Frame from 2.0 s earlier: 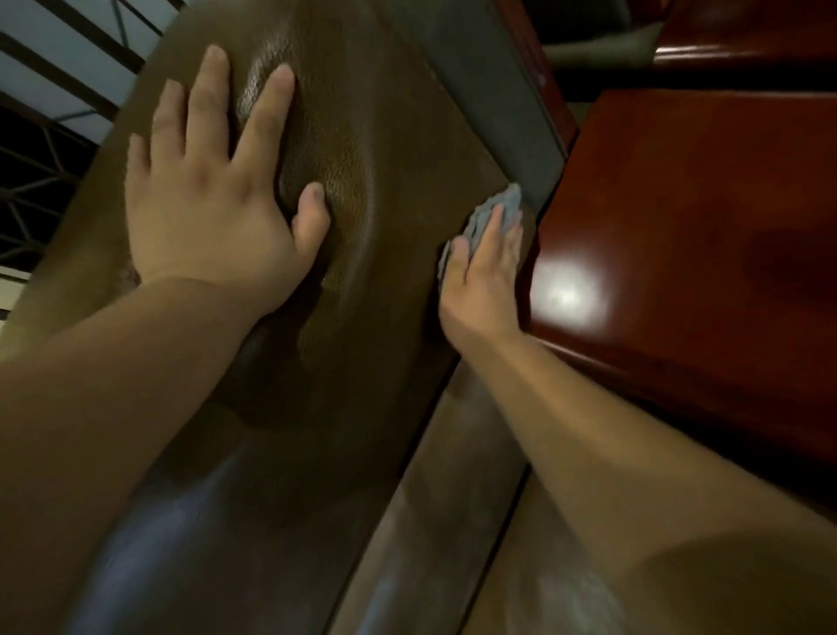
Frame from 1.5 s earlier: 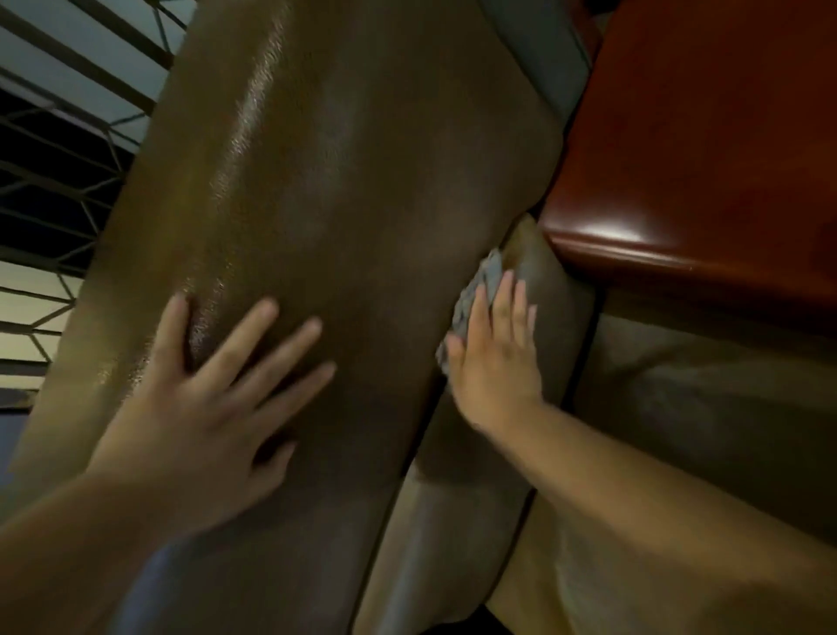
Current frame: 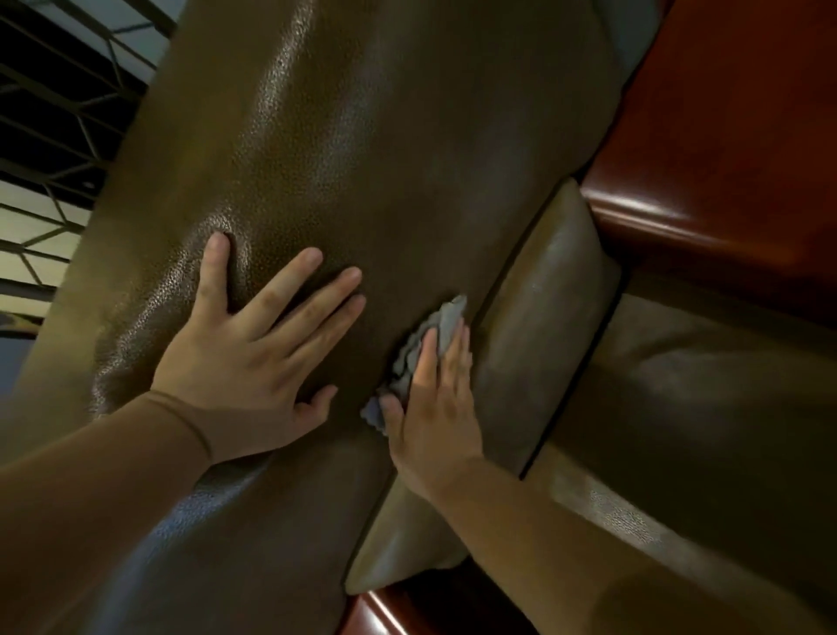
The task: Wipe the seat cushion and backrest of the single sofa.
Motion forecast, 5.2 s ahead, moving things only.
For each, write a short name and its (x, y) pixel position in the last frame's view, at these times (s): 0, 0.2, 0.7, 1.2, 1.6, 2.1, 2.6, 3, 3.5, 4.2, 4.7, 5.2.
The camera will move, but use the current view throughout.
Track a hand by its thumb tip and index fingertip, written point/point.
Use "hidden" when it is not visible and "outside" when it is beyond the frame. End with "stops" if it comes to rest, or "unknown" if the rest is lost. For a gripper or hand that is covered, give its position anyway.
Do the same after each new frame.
small grey cleaning cloth: (412, 360) (452, 252) (477, 320) (497, 374) (489, 459) (527, 417) (554, 389) (528, 424) (473, 500) (475, 511) (478, 501) (481, 444)
left hand: (326, 374)/(344, 282) (328, 378)/(349, 287) (335, 375)/(358, 293) (443, 424)/(440, 365) (479, 394)/(487, 338) (514, 349)/(513, 284) (516, 352)/(514, 285) (523, 356)/(516, 288) (428, 515)/(438, 468) (437, 516)/(444, 468) (443, 514)/(445, 467) (441, 513)/(439, 460)
right hand: (384, 386)/(439, 325) (426, 267)/(481, 222) (459, 346)/(496, 293) (485, 390)/(520, 341) (474, 473)/(511, 424) (514, 416)/(556, 381) (541, 383)/(586, 360) (513, 424)/(552, 398) (461, 501)/(498, 471) (460, 506)/(510, 487) (463, 500)/(513, 473) (476, 453)/(498, 407)

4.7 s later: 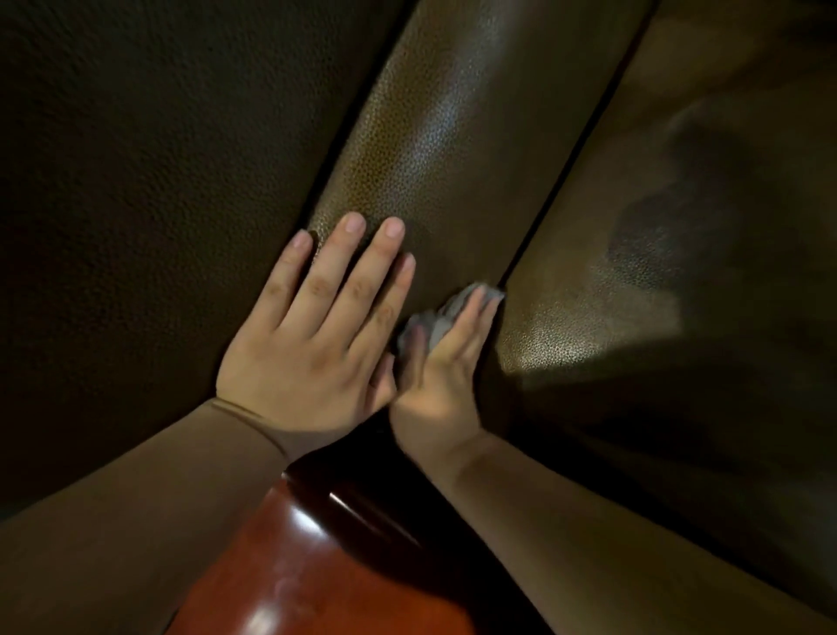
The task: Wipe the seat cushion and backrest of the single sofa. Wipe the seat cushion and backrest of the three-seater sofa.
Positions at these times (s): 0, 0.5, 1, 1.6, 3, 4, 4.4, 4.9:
small grey cleaning cloth: (438, 323) (450, 216) (445, 51) (514, 254) hidden hidden hidden hidden
left hand: (387, 330)/(391, 242) (383, 334)/(379, 238) (387, 340)/(389, 247) (431, 362)/(395, 252) unknown
right hand: (417, 317)/(486, 286) (443, 227)/(479, 154) (442, 70)/outside (539, 295)/(511, 226) unknown

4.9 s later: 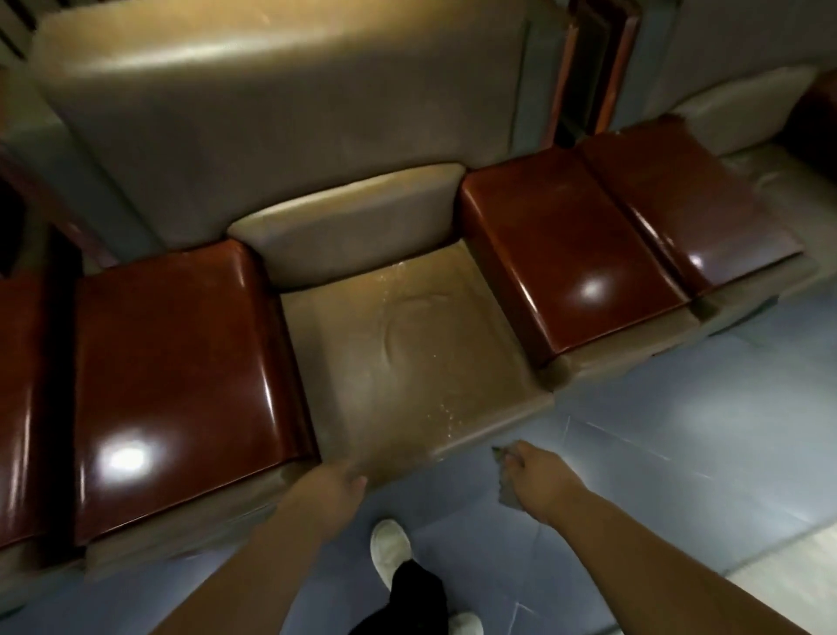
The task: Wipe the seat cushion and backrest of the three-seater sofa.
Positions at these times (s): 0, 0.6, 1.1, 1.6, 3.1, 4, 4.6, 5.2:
small grey cleaning cloth: (506, 477) (407, 426) (415, 415) (388, 415) (419, 427) (502, 368) (455, 307) (408, 282)
left hand: (360, 471)/(355, 465) (367, 416)/(340, 396) (366, 415)/(339, 395) (360, 417)/(341, 395) (358, 431)/(337, 411) (411, 372)/(382, 355) (409, 375)/(381, 358) (391, 384)/(354, 378)
right hand: (506, 454)/(500, 463) (401, 462)/(390, 429) (410, 440)/(399, 411) (387, 434)/(376, 407) (425, 452)/(408, 430) (488, 378)/(494, 354) (442, 316)/(447, 292) (396, 297)/(394, 278)

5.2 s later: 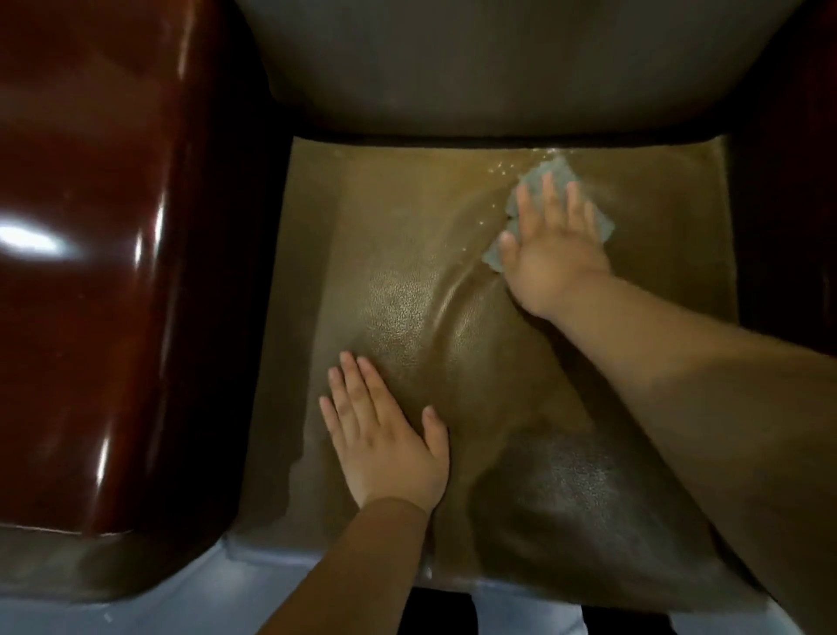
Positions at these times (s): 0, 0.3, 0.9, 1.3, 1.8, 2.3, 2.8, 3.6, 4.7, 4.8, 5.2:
small grey cleaning cloth: (549, 203) (452, 366) (581, 212) (654, 222) (661, 188) (640, 162) (544, 169) (555, 179) (395, 165) (360, 189) (352, 160)
left hand: (419, 410)/(354, 366) (422, 409)/(364, 362) (460, 289)/(421, 246) (470, 251)/(441, 204) (464, 260)/(435, 210) (464, 265)/(434, 215) (465, 265)/(435, 214) (446, 237)/(417, 192) (346, 286)/(305, 242) stops
right hand: (507, 229)/(522, 182) (461, 413)/(427, 366) (565, 235)/(568, 189) (624, 240)/(660, 199) (628, 193)/(684, 168) (623, 155)/(679, 150) (523, 169)/(563, 145) (543, 180)/(567, 154) (355, 196)/(375, 157) (351, 235)/(348, 189) (325, 203)/(341, 160)

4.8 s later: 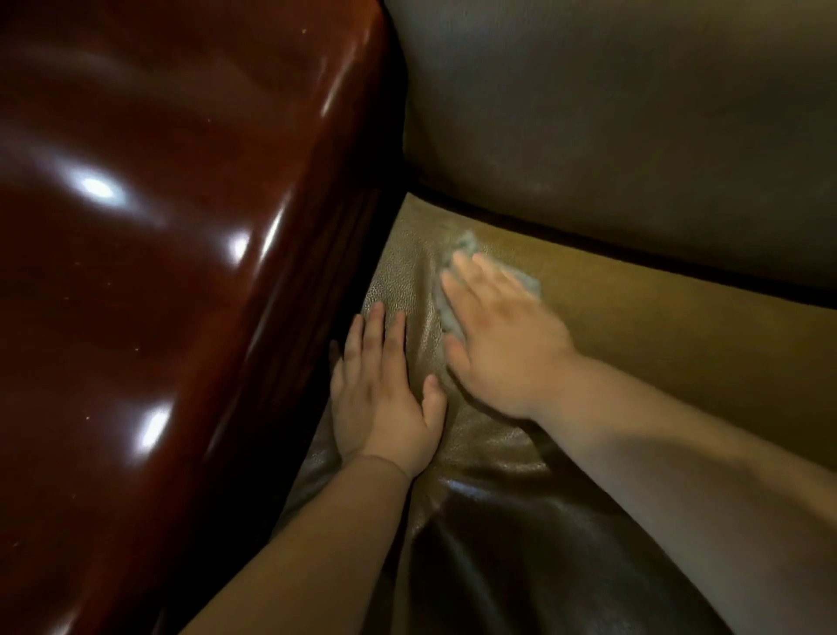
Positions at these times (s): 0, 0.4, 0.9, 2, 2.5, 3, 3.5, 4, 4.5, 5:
small grey cleaning cloth: (473, 278) (469, 240) (409, 276) (344, 473) (366, 516) (353, 532) (321, 598) (493, 632) outside outside
left hand: (427, 377)/(392, 314) (427, 380)/(392, 315) (428, 380)/(393, 322) (334, 559)/(281, 495) (312, 576)/(272, 503) outside/(247, 602) outside outside outside (440, 634)/(396, 538)
right hand: (452, 329)/(456, 270) (429, 282)/(452, 232) (399, 319)/(390, 266) (339, 491)/(333, 425) (373, 524)/(365, 462) (347, 571)/(329, 492) (316, 628)/(294, 556) outside/(462, 592) outside outside

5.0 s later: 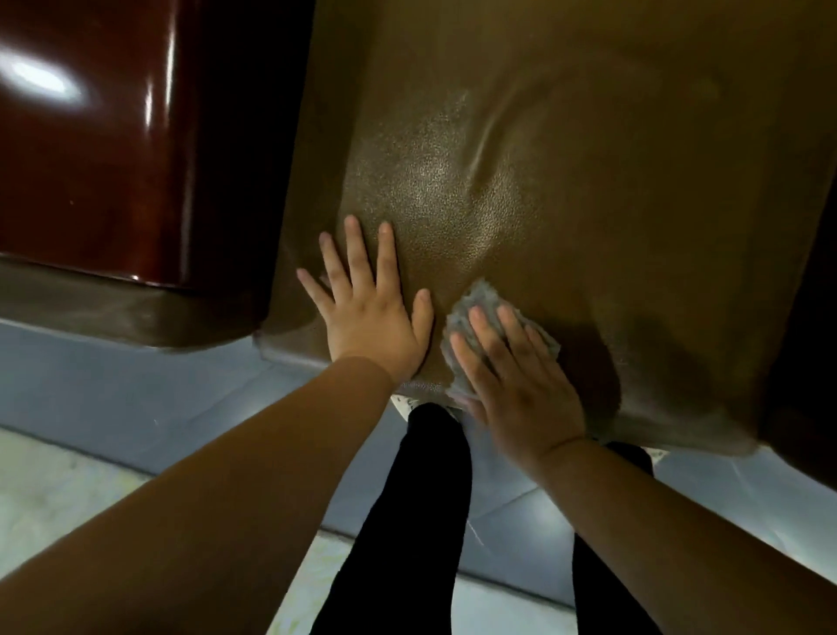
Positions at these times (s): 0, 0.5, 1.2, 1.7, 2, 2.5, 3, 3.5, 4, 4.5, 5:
small grey cleaning cloth: (487, 338) (546, 360) (436, 370) (420, 361) (413, 336) (629, 380) (435, 453) hidden hidden hidden hidden
left hand: (424, 290)/(380, 231) (419, 328)/(426, 254) (387, 331)/(411, 283) (335, 318)/(335, 259) (341, 321)/(338, 259) (350, 327)/(341, 264) (225, 390)/(252, 346) unknown
right hand: (464, 387)/(461, 329) (499, 374)/(538, 333) (392, 374)/(435, 349) (399, 385)/(415, 348) (376, 354)/(407, 319) (594, 377)/(657, 351) (435, 462)/(445, 392) unknown

